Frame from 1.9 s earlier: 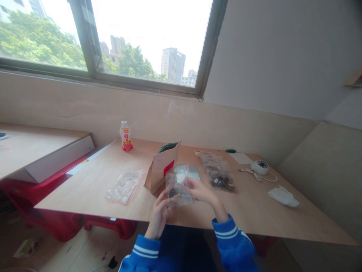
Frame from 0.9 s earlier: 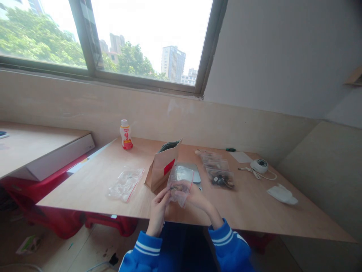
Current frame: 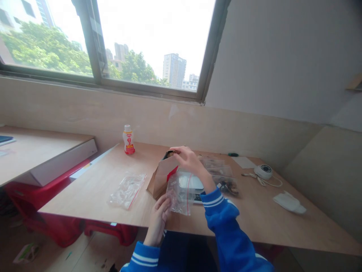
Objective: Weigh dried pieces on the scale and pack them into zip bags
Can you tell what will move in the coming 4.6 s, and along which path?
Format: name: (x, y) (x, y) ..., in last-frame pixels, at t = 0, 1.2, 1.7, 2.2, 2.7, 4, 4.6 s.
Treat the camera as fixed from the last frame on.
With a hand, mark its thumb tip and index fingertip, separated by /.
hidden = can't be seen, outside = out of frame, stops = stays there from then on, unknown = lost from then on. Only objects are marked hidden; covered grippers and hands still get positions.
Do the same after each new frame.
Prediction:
clear zip bag with red seal: (179, 193) (178, 218) (157, 210) (125, 187) stops
clear zip bag with red seal: (226, 184) (226, 184) (226, 184) (222, 185) (235, 192) (208, 212) (196, 200)
left hand: (170, 199)/(170, 194) (168, 194)/(170, 195) (152, 208)/(154, 199) (122, 183)/(110, 178) (129, 190)/(134, 186) (190, 209)/(185, 227) (185, 203)/(189, 197)
right hand: (174, 154)/(169, 149) (183, 203)/(181, 199) (199, 197)/(193, 192) (225, 177)/(223, 175) (242, 192)/(239, 193) (218, 193)/(217, 195) (209, 193)/(212, 190)

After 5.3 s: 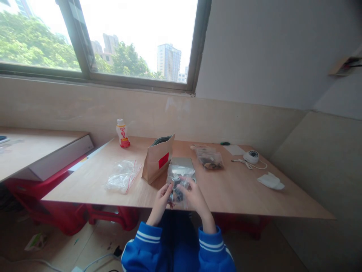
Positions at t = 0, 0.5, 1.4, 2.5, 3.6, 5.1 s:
clear zip bag with red seal: (180, 187) (179, 182) (166, 184) (169, 180) (167, 178) (165, 179)
dark dried piece: (182, 182) (185, 178) (163, 135) hidden hidden hidden
small dark dried pieces: hidden hidden hidden hidden (173, 184) (163, 134)
left hand: (174, 185)/(176, 187) (172, 184)/(174, 187) (164, 185)/(167, 188) (166, 183)/(167, 180) (169, 186)/(169, 180) (166, 188)/(166, 183)
right hand: (178, 184)/(177, 177) (182, 179)/(183, 174) (162, 133)/(163, 131) (176, 169)/(176, 176) (173, 178)/(172, 179) (163, 134)/(165, 132)

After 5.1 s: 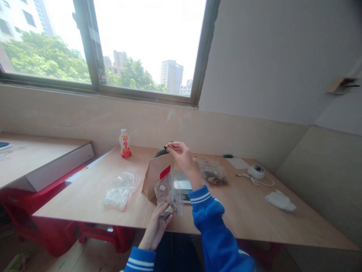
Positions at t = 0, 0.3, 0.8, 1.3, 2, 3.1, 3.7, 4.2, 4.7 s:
clear zip bag with red seal: (168, 196) (169, 197) (168, 193) (172, 193) (182, 192) (175, 195) (177, 196) (177, 198) (177, 194)
small dark dried pieces: (168, 147) (160, 155) hidden hidden hidden hidden hidden hidden hidden
bunch of brown dried slices: (169, 210) (169, 211) (173, 205) (174, 205) (179, 198) (203, 177) (163, 153) (163, 157) hidden
left hand: (168, 205)/(168, 200) (169, 204)/(169, 200) (170, 206)/(169, 195) (170, 202)/(168, 194) (170, 202)/(170, 194) (162, 199)/(162, 201) (162, 200)/(162, 203) (163, 201)/(163, 204) (166, 201)/(165, 198)
right hand: (168, 147)/(170, 145) (165, 154)/(160, 155) (184, 184)/(179, 187) (175, 203)/(175, 199) (175, 201)/(172, 193) (203, 176)/(202, 172) (169, 153)/(160, 152) (167, 156)/(161, 155) (186, 171)/(189, 167)

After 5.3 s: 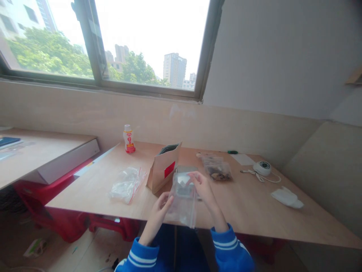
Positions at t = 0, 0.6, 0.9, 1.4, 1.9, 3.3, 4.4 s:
clear zip bag with red seal: (182, 200) (126, 195) (127, 183) stops
clear zip bag with red seal: (219, 171) (220, 170) (218, 167) (214, 172) (188, 200) (214, 197) (191, 190)
bunch of tan and dark dried slices: hidden hidden hidden hidden hidden (210, 199) (186, 189)
left hand: (174, 197)/(175, 196) (117, 192)/(119, 189) (121, 178)/(117, 176) (169, 187)/(172, 189) (178, 192)/(180, 203) (187, 195)/(192, 201) (182, 192)/(181, 181)
right hand: (191, 175)/(188, 176) (207, 174)/(209, 171) (214, 177)/(214, 173) (220, 183)/(222, 178) (197, 204)/(194, 205) (230, 191)/(227, 190) (194, 194)/(197, 180)

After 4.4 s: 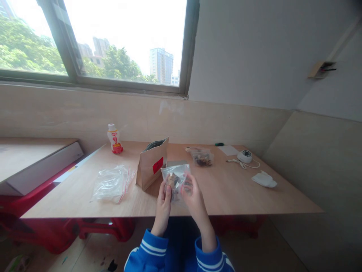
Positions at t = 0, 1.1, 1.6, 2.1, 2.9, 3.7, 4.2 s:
clear zip bag with red seal: (176, 181) (171, 186) (170, 190) (165, 189) (163, 189) (167, 181) (168, 184)
bunch of tan and dark dried slices: (173, 181) (177, 184) (179, 183) (173, 180) (155, 142) hidden hidden
left hand: (169, 185)/(169, 175) (162, 182)/(166, 178) (165, 185)/(168, 180) (162, 187)/(164, 180) (160, 186)/(161, 181) (161, 194)/(161, 178) (166, 189)/(164, 187)
right hand: (180, 185)/(184, 172) (177, 184)/(179, 180) (177, 184)/(179, 178) (176, 177)/(178, 171) (152, 144)/(152, 138) (173, 177)/(170, 178) (166, 183)/(163, 179)

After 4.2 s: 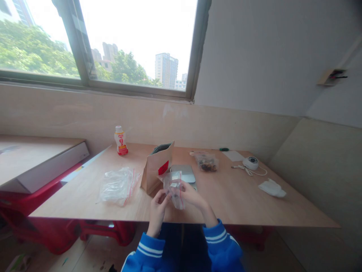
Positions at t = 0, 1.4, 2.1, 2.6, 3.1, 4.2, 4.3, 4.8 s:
brown dried slice: (176, 190) (182, 153) (161, 150) hidden hidden hidden hidden hidden
small tan and dark dried pieces: hidden (169, 195) (170, 194) (168, 193) (171, 192) (165, 147) (166, 148) hidden
left hand: (172, 194)/(170, 192) (166, 191)/(166, 187) (166, 191)/(167, 186) (166, 193)/(167, 185) (169, 193)/(165, 182) (169, 194)/(168, 187) stops
right hand: (173, 188)/(170, 184) (182, 152)/(187, 149) (161, 151)/(158, 154) (185, 169)/(182, 169) unknown

